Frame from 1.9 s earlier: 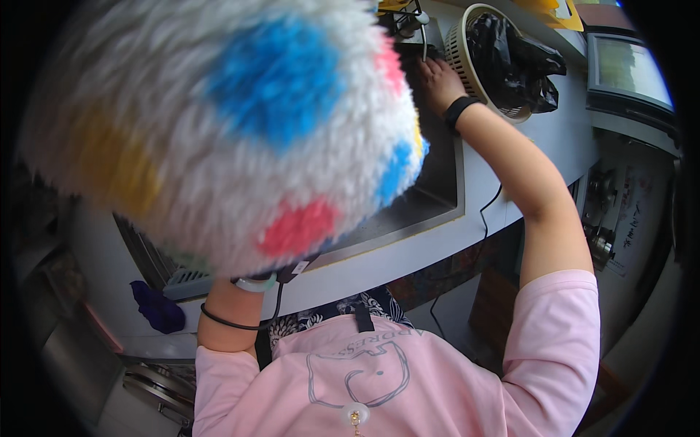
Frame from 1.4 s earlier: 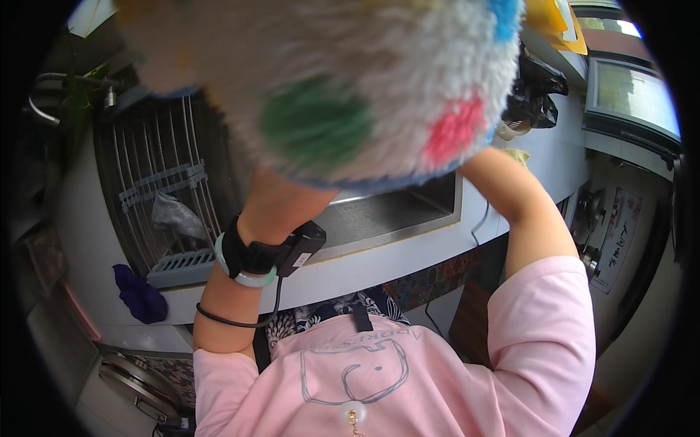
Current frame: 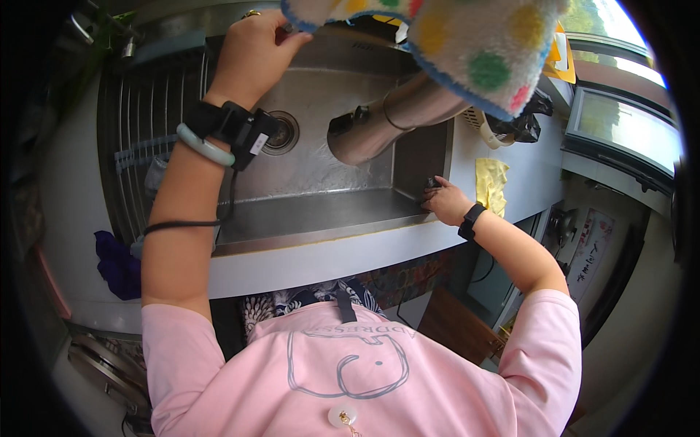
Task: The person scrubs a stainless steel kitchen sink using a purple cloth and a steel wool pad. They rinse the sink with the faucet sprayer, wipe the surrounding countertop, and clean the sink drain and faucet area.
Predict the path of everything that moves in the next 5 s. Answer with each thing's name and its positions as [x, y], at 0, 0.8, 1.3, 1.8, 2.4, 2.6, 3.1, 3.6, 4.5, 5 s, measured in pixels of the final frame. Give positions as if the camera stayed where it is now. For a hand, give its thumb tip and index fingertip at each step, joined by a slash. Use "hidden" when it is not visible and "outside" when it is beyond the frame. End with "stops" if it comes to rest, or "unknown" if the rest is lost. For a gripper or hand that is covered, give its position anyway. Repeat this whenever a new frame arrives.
steel wool pad: [432, 186] [402, 196] [426, 194] [326, 209] [330, 206] [453, 198] [418, 192] [425, 194] [458, 165] [446, 163]
polka-dot towel: [465, 46] [547, 56] stops
left hand: [287, 33]/[283, 24] [249, 195]/[253, 181] [246, 212]/[250, 199] [232, 210]/[237, 197] [225, 218]/[230, 205] [218, 221]/[223, 208] [233, 239]/[236, 228] [258, 246]/[259, 233] [302, 225]/[309, 213] [292, 233]/[289, 210]
right hand: [430, 204]/[428, 209] [403, 204]/[402, 204] [416, 201]/[421, 198] [324, 229]/[323, 214] [344, 217]/[342, 213] [457, 199]/[451, 198] [425, 190]/[420, 192] [434, 195]/[423, 196] [478, 180]/[477, 160] [460, 176]/[456, 150]

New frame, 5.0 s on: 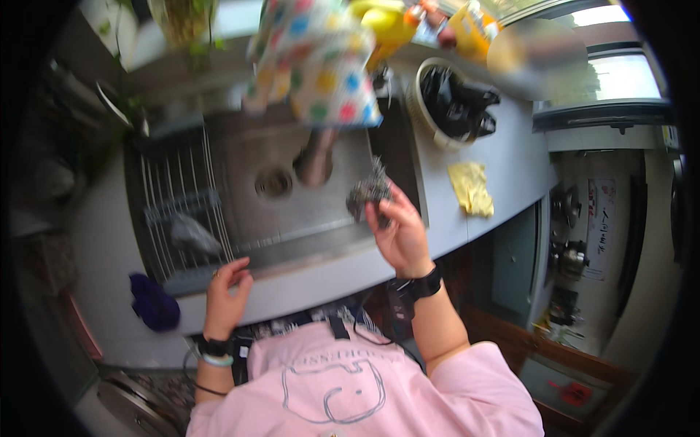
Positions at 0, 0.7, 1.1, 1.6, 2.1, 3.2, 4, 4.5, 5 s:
steel wool pad: [369, 193] [386, 208] [400, 206] [411, 196] [435, 139] [452, 141] [430, 137] [462, 165] [458, 153]
white paper tissue: hidden hidden hidden [530, 20] [529, 146] [409, 246] [407, 257] [455, 302] [386, 268]
left hand: [249, 279]/[245, 261] [524, 70]/[520, 51] [488, 30]/[477, 23] [529, 5]/[525, 5] [519, 190]/[523, 181] [403, 243]/[411, 220] [432, 270]/[457, 249] [445, 338]/[443, 269] [332, 274]/[355, 247]
right hand: [383, 202]/[379, 177] [389, 213]/[378, 199] [404, 212]/[392, 197] [414, 201]/[403, 185] [446, 144]/[443, 135] [464, 157]/[470, 131] [435, 153]/[441, 131] [480, 183]/[479, 149] [478, 171]/[477, 144]

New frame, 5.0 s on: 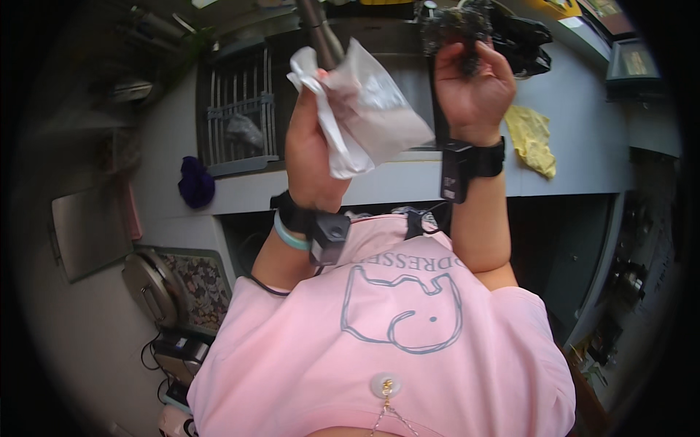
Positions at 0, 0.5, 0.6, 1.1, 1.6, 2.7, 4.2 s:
steel wool pad: [459, 29] [457, 65] [459, 67] [450, 139] [393, 155] [353, 155] [359, 158]
white paper tissue: [361, 107] [325, 85] [332, 85] [338, 136] [292, 185] hidden [296, 186]
left hand: [299, 91]/[328, 77] [267, 68]/[288, 49] [275, 66]/[296, 49] [343, 144]/[341, 128] [298, 203]/[280, 178] unknown
right hand: [485, 47]/[481, 24] [477, 75]/[474, 55] [479, 77]/[477, 58] [452, 145]/[447, 132] [396, 153]/[405, 157] [369, 155]/[353, 155] [372, 166]/[357, 157]

